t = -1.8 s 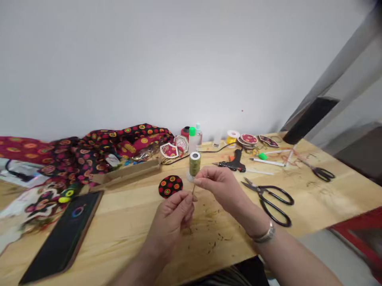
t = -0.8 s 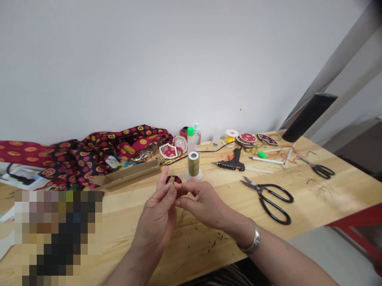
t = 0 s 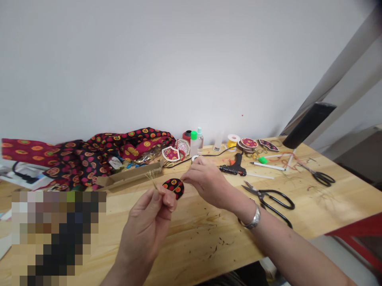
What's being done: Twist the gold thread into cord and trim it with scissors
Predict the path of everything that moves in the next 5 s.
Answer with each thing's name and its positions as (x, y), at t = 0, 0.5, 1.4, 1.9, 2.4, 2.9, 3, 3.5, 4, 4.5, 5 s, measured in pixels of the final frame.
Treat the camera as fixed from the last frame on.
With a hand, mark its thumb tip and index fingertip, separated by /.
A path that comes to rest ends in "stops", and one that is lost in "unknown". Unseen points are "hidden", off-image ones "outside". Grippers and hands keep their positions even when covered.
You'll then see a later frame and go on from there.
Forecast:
gold thread bundle: (156, 188) (148, 198) (159, 193) (181, 205) (188, 202) (192, 200) (194, 198) (199, 194) (194, 220) (189, 226) (185, 230)
left hand: (166, 191)/(166, 195) (158, 201)/(155, 215) (164, 196)/(165, 202) (177, 199)/(180, 208) (190, 203)/(194, 214) (192, 208)/(194, 213) (192, 208)/(195, 211) (194, 213)/(206, 222) (196, 214)/(194, 218) (193, 210)/(193, 208) (190, 203)/(191, 202)
right hand: (188, 176)/(182, 182) (203, 136)/(197, 138) (230, 188)/(220, 190) (188, 192)/(173, 194) (185, 202)/(187, 205) (191, 188)/(200, 194) (193, 183)/(204, 190) (192, 186)/(200, 193) (200, 234)/(193, 245) (193, 266)/(195, 278) outside

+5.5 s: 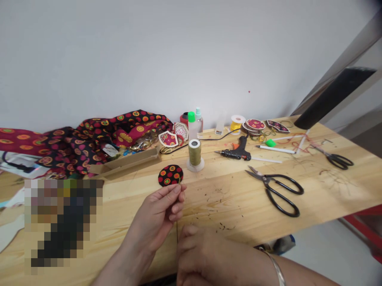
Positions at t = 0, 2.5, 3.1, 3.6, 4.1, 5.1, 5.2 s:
gold thread bundle: (178, 216) (190, 208) (191, 209) (174, 197) (163, 193) (173, 196) (174, 197)
large black scissors: (274, 187) hidden (224, 232) (225, 238) (245, 216) (271, 189) (271, 189)
left hand: (185, 189)/(186, 188) (191, 208)/(192, 223) (192, 208)/(193, 223) (178, 201)/(178, 200) (167, 195)/(168, 192) (176, 199)/(177, 198) (176, 200)/(178, 200)

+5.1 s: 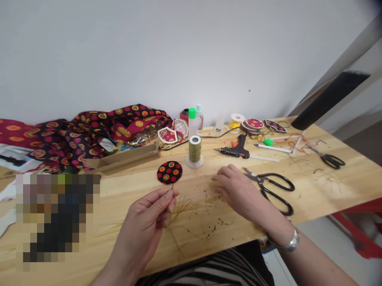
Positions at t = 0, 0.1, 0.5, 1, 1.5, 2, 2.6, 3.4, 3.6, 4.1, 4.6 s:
gold thread bundle: (173, 191) (174, 192) (191, 202) (181, 194) (199, 205) (199, 203) (191, 202) stops
left hand: (176, 194)/(177, 193) (177, 195)/(178, 195) (193, 201)/(198, 207) (185, 193)/(191, 193) (199, 210)/(206, 215) (199, 207)/(205, 207) (193, 197)/(196, 192) (195, 198)/(197, 197) (194, 198)/(197, 195) (193, 196)/(196, 192) (192, 197)/(197, 197)
right hand: (218, 185)/(216, 186) (212, 186)/(213, 190) (209, 186)/(208, 193) (205, 212)/(204, 221) (201, 196)/(198, 201) (199, 196)/(203, 205) (194, 208)/(191, 218) (191, 210)/(187, 218) (190, 211)/(186, 219) stops

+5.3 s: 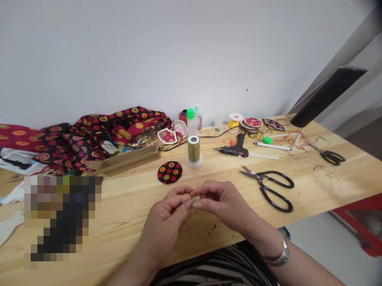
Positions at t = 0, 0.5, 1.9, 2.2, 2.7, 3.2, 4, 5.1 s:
gold thread bundle: (192, 199) (192, 202) (196, 199) (196, 201) (183, 198) (179, 190) (177, 191) (187, 187)
left hand: (195, 200)/(201, 200) (198, 201)/(204, 199) (199, 202)/(205, 202) (200, 202)/(203, 205) (184, 192)/(186, 190) (178, 186)/(177, 188) (166, 181)/(164, 177) (126, 182)/(129, 172)
right hand: (191, 204)/(189, 199) (193, 204)/(193, 202) (197, 195)/(202, 202) (195, 195)/(201, 202) (192, 183)/(180, 174) (181, 191)/(182, 208) (191, 196)/(186, 201) (197, 184)/(196, 191)

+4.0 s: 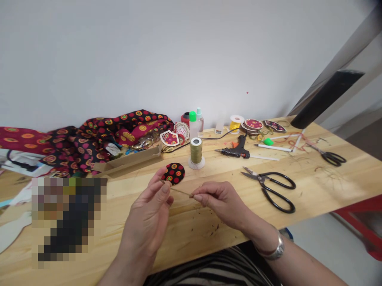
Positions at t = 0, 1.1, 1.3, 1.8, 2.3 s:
gold thread bundle: (181, 191) (191, 188) (188, 191) (192, 195) (194, 194)
left hand: (171, 182)/(169, 178) (132, 182)/(135, 173) (176, 191)/(184, 176) (192, 199)/(202, 182) (191, 196)/(195, 196)
right hand: (195, 196)/(190, 202) (200, 184)/(199, 192) (196, 189)/(193, 195) (196, 190)/(195, 200) (206, 178)/(200, 179)

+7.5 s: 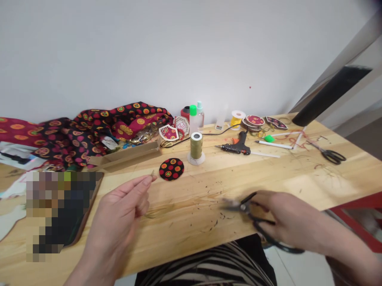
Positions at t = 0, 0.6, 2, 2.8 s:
gold thread bundle: (152, 176) (173, 188) (179, 187) (165, 205)
large black scissors: (247, 203) (270, 171) (276, 181) (276, 181)
left hand: (154, 180)/(155, 178) (176, 185)/(175, 184) (178, 186)/(183, 185) (170, 179)/(175, 181)

